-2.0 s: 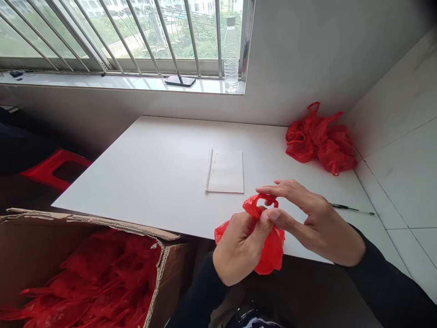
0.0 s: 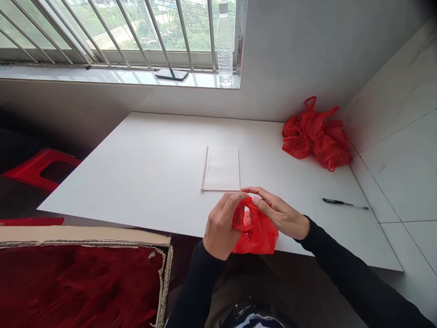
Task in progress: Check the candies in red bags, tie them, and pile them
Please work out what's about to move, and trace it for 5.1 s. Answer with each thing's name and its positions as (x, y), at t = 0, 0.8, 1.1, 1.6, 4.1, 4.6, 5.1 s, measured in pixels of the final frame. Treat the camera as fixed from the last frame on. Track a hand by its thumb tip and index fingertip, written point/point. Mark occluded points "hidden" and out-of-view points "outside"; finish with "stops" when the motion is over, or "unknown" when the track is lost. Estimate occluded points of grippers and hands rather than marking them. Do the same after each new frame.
red plastic candy bag: (255, 231) (241, 226) (241, 232) (238, 256) hidden hidden hidden
red plastic candy bag: (297, 145) (297, 145) (297, 145) (297, 145) (297, 145) (286, 145) (268, 192)
left hand: (234, 210)/(249, 199) (212, 226)/(218, 219) (201, 219)/(218, 219) (211, 262)/(213, 241) unknown
right hand: (252, 200)/(243, 200) (269, 192)/(266, 186) (257, 200)/(250, 204) (241, 236)/(239, 226) (238, 166)/(236, 163) (280, 155)/(283, 151) (293, 186)/(285, 175)

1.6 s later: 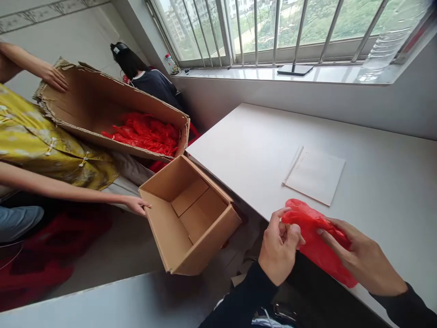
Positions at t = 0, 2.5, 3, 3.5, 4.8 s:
red plastic candy bag: outside outside outside (370, 217) (364, 226)
right hand: (322, 232)/(318, 223) (347, 166)/(343, 163) (430, 181)/outside outside/(431, 210) outside

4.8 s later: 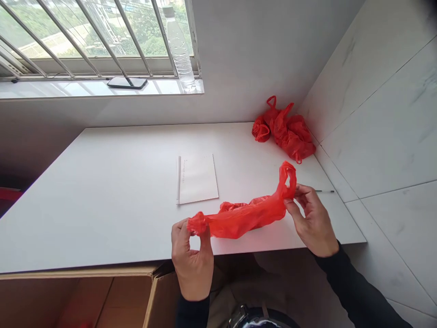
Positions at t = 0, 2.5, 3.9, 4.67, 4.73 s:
red plastic candy bag: (242, 217) (227, 223) (252, 231) hidden hidden
left hand: (206, 224)/(207, 221) (200, 226)/(207, 228) (233, 254)/(232, 224) (269, 278)/(258, 244) (276, 286)/(261, 245)
right hand: (286, 202)/(288, 192) (243, 234)/(236, 236) (301, 196)/(314, 174) (291, 268)/(277, 279) (286, 271)/(268, 286)

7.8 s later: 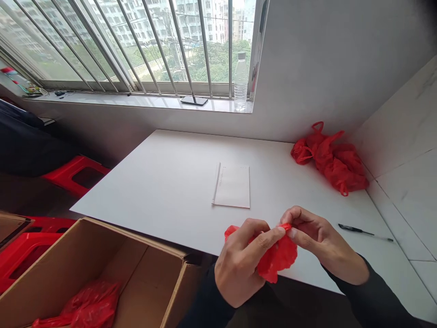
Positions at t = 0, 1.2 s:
red plastic candy bag: (273, 252) (252, 240)
left hand: (271, 249)/(287, 230) (242, 231)/(237, 213)
right hand: (288, 230)/(287, 235) (262, 226)/(259, 212)

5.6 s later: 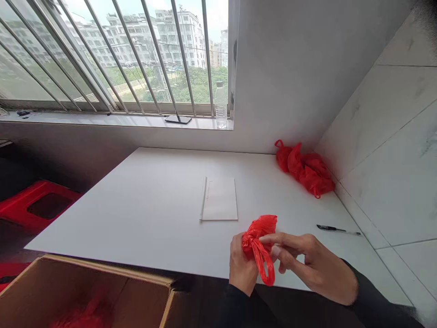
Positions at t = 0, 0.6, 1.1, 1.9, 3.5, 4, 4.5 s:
red plastic candy bag: (259, 239) (249, 245) (252, 244) (256, 241) (252, 255) stops
left hand: (262, 247)/(253, 239) (230, 250)/(227, 229) (233, 250)/(231, 235) (215, 236)/(219, 236) (227, 244)/(230, 244) (227, 243)/(230, 240) (230, 243)/(234, 244)
right hand: (276, 252)/(259, 243) (269, 243)/(264, 233) (269, 238)/(268, 231) (294, 234)/(301, 220) (262, 244)/(262, 248) unknown

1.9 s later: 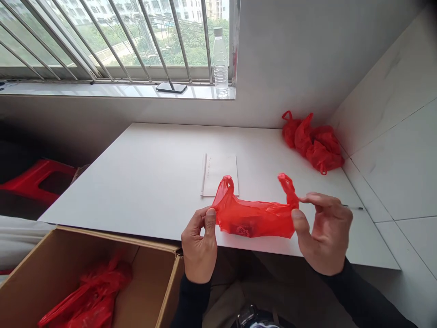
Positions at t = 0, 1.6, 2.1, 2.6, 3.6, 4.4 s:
red plastic candy bag: (254, 217) (249, 229) (248, 229) (250, 228) (250, 220) (248, 220)
left hand: (211, 212)/(215, 212) (224, 219)/(227, 218) (224, 218)/(227, 215) (227, 219)/(231, 219) (229, 215)/(234, 213) (221, 213)/(221, 210)
right hand: (295, 210)/(305, 196) (259, 218)/(259, 221) unknown

